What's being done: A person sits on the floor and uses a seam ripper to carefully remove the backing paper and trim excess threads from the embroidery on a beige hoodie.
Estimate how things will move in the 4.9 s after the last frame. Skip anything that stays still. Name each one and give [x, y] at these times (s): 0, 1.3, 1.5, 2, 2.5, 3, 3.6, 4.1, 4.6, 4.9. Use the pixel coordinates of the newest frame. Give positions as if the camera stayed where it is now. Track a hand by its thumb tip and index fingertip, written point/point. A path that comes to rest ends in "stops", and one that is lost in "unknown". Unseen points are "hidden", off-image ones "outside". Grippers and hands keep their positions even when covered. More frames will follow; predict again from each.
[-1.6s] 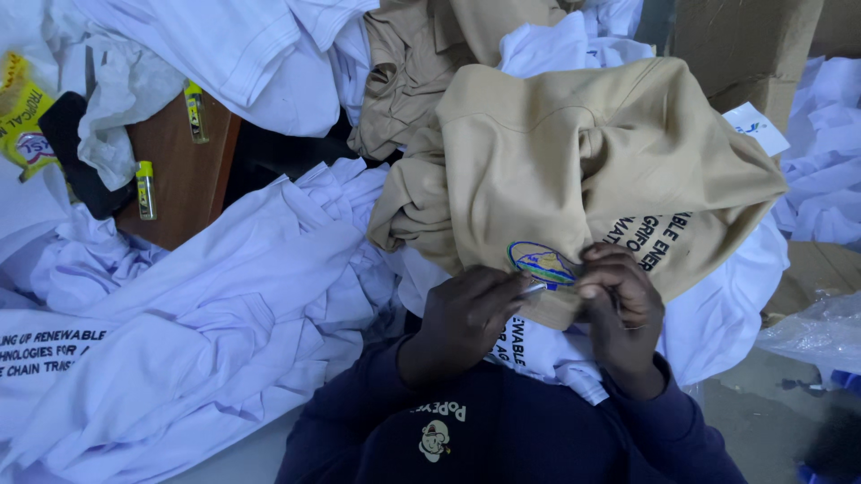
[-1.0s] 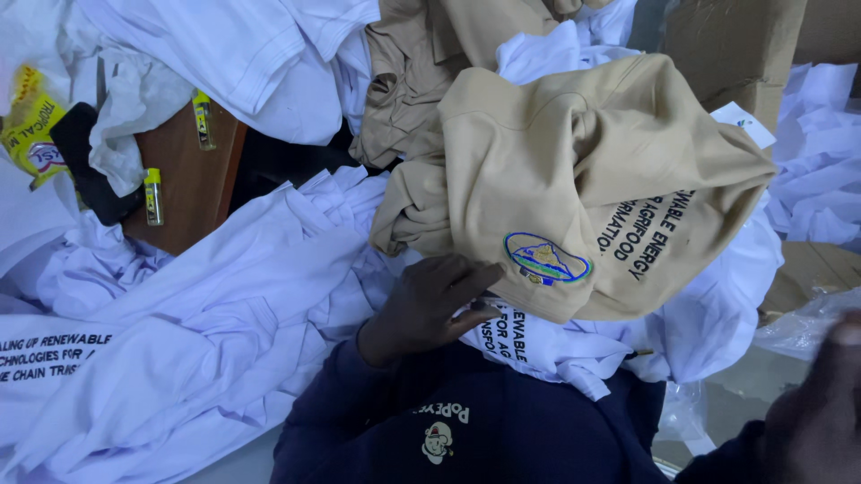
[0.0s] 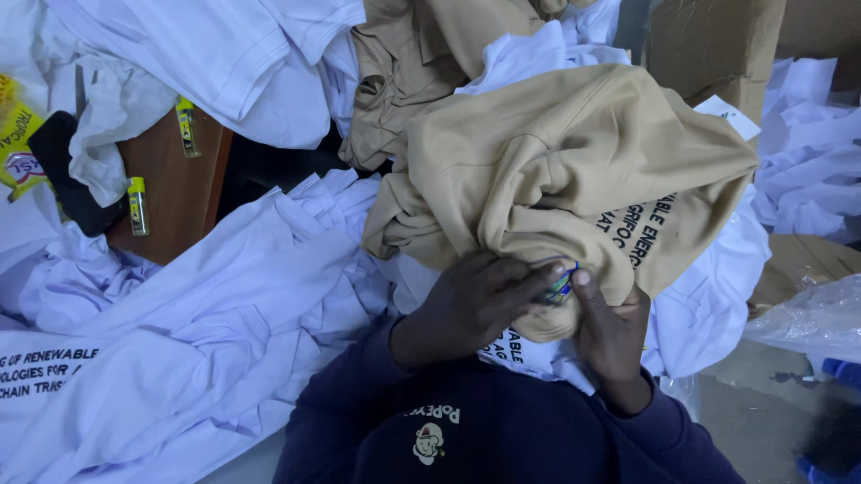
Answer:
small metal thread snips: [542, 292] [530, 282] [531, 281] [531, 285] [536, 287] [528, 284] [516, 280] [507, 297] stops
left hand: [535, 305]/[556, 275] [523, 290]/[538, 278] [524, 290]/[535, 279] [531, 295]/[542, 276] [529, 298]/[541, 272] [526, 299]/[546, 280] [519, 284]/[520, 256] [503, 303]/[506, 287] [504, 300]/[512, 286] [513, 307]/[512, 282]
right hand: [586, 268]/[586, 246] [587, 259]/[591, 246] [586, 260]/[590, 247] [583, 264]/[588, 252] [587, 265]/[590, 252] [583, 265]/[588, 253] [571, 269]/[586, 225] [596, 275]/[610, 235] [596, 279]/[605, 242] [596, 279]/[603, 243]

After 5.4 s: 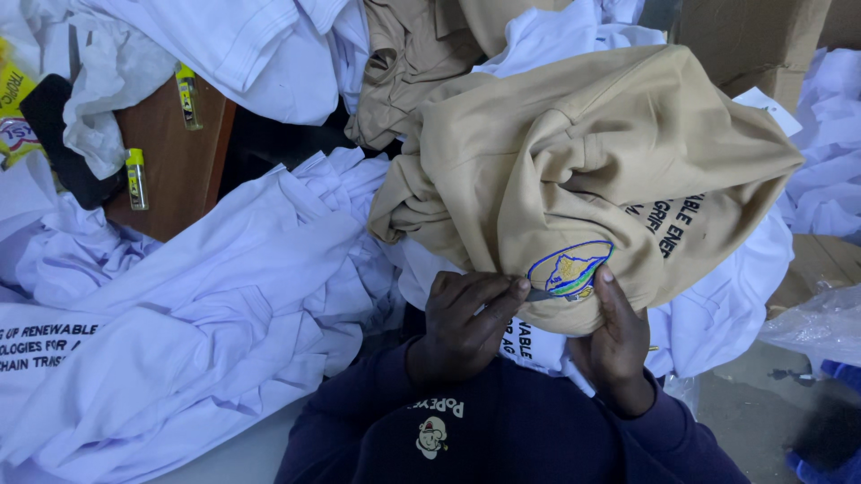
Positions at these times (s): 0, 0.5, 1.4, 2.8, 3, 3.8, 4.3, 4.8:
small metal thread snips: [526, 296] [529, 301] [533, 300] [523, 269] [521, 273] [521, 272] [524, 279] [524, 282]
left hand: [522, 299]/[533, 288] [530, 307]/[535, 288] [524, 302]/[536, 291] [508, 280]/[527, 270] [510, 286]/[527, 276] [513, 291]/[527, 275] [513, 283]/[526, 272] [512, 286]/[529, 278]
right hand: [612, 280]/[616, 245] [613, 279]/[613, 246] [611, 282]/[603, 252] [611, 268]/[571, 241] [609, 266]/[569, 242] [593, 273]/[573, 243] stops

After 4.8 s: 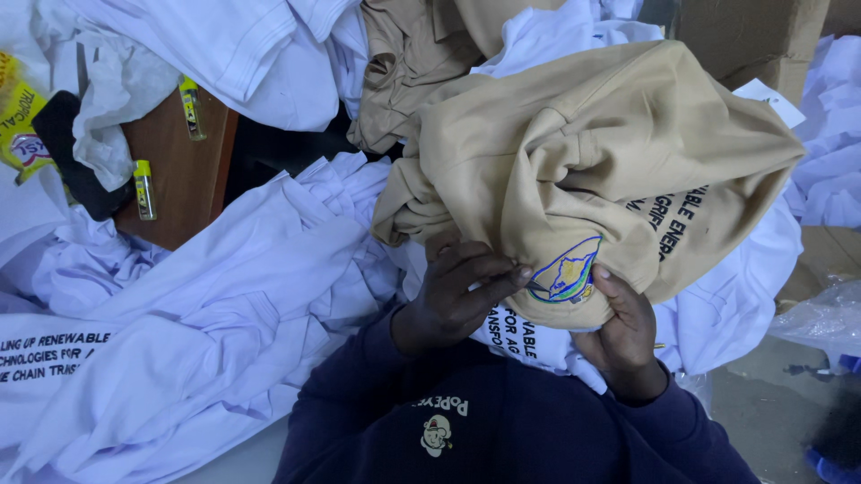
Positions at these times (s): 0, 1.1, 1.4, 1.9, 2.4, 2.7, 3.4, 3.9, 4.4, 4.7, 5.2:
small metal thread snips: [523, 282] [530, 282] [531, 278] [524, 275] [521, 282] [531, 276] [537, 280] [529, 284] [526, 316] stops
left hand: [511, 286]/[528, 278] [517, 290]/[530, 276] [508, 283]/[526, 279] [505, 263]/[538, 268] [503, 271]/[534, 270] [512, 277]/[540, 274] [511, 279]/[534, 279] [528, 295]/[535, 273] [527, 328]/[529, 301] [528, 327]/[529, 296] [529, 324]/[536, 301]
right hand: [595, 277]/[575, 247] [592, 280]/[607, 227] [592, 279]/[605, 225] [573, 306]/[588, 266] [567, 315]/[590, 278] [566, 325]/[587, 280] [576, 312]/[599, 268] [590, 300]/[611, 254] [589, 298]/[605, 248] [592, 295]/[605, 245] [596, 296]/[609, 251]

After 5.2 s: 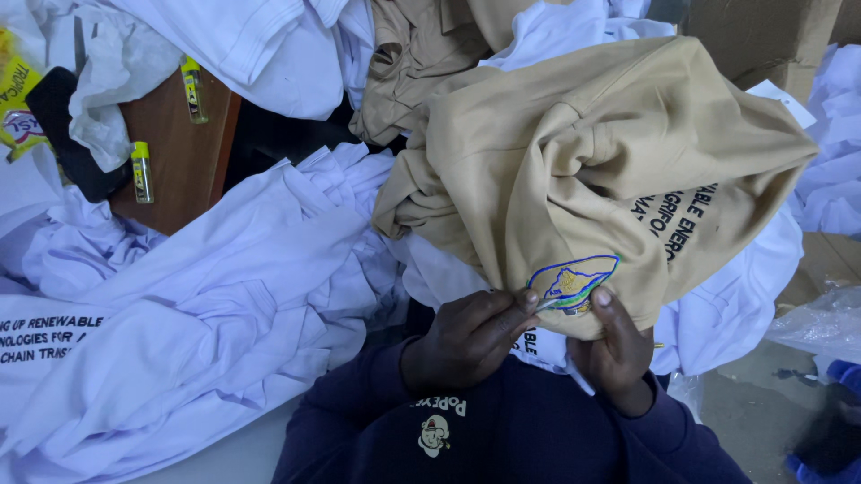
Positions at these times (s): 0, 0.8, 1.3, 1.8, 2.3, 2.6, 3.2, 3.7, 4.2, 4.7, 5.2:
small metal thread snips: [535, 308] [538, 323] [535, 322] [539, 324] [546, 322] [545, 325] [538, 323] [538, 323] [540, 320] [541, 321] [542, 328]
left hand: [535, 318]/[544, 296] [534, 343]/[532, 311] [535, 340]/[530, 309] [538, 341]/[535, 310] [541, 343]/[539, 311] [541, 343]/[545, 315] [537, 339]/[532, 310] [536, 338]/[533, 309] [538, 336]/[536, 311] [538, 337]/[534, 312] [540, 345]/[534, 315]
right hand: [601, 293]/[616, 248] [571, 315]/[606, 253] [567, 317]/[602, 262] [591, 309]/[608, 264] [590, 311]/[603, 267] [593, 309]/[608, 265] [597, 307]/[614, 252] [603, 305]/[623, 250] [599, 313]/[625, 256] [599, 321]/[631, 269] [600, 322]/[635, 273]

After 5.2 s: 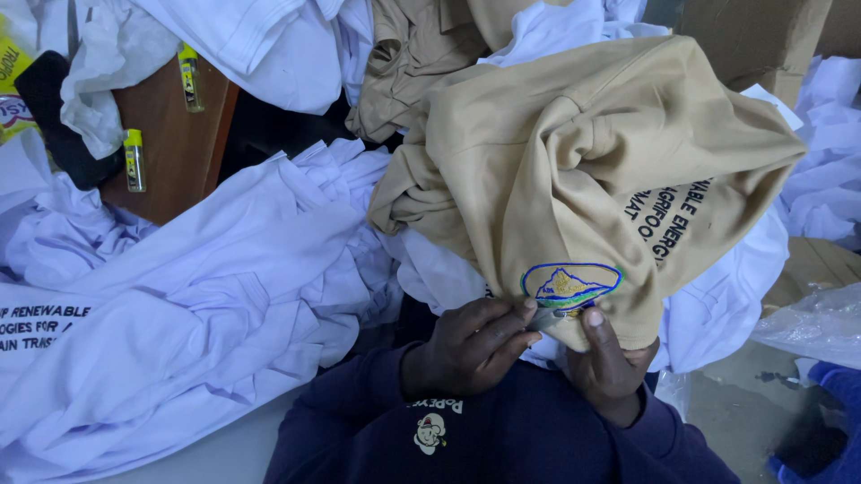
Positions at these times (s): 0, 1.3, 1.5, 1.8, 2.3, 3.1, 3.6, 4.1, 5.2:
small metal thread snips: [537, 319] [536, 316] [536, 317] [539, 316] [541, 310] [540, 308] [537, 294] [538, 267] [533, 263]
left hand: [534, 336]/[530, 306] [532, 331]/[531, 301] [532, 332]/[531, 299] [537, 333]/[534, 301] [542, 327]/[538, 302] [533, 322]/[534, 300] [529, 305]/[541, 284] [539, 280]/[556, 265] [537, 281]/[552, 270]
right hand: [593, 314]/[628, 267] [594, 311]/[625, 261] [596, 309]/[625, 259] [595, 311]/[630, 259] [592, 308]/[623, 256] [592, 310]/[622, 258] [542, 316]/[545, 277] [596, 284]/[594, 247] [597, 292]/[589, 254]

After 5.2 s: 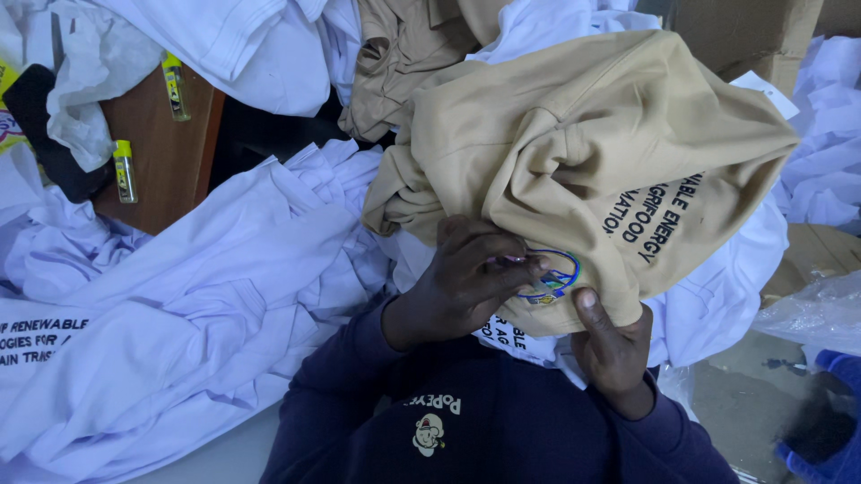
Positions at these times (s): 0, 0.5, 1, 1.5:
small metal thread snips: [523, 266] [527, 271] [531, 268] [487, 318]
left hand: [527, 284]/[542, 273] [531, 278]/[545, 278] [529, 281]/[549, 274] [508, 299]/[506, 299]
right hand: [589, 293]/[581, 255] [588, 290]/[582, 252] [589, 290]/[586, 251] [593, 272]/[604, 230]

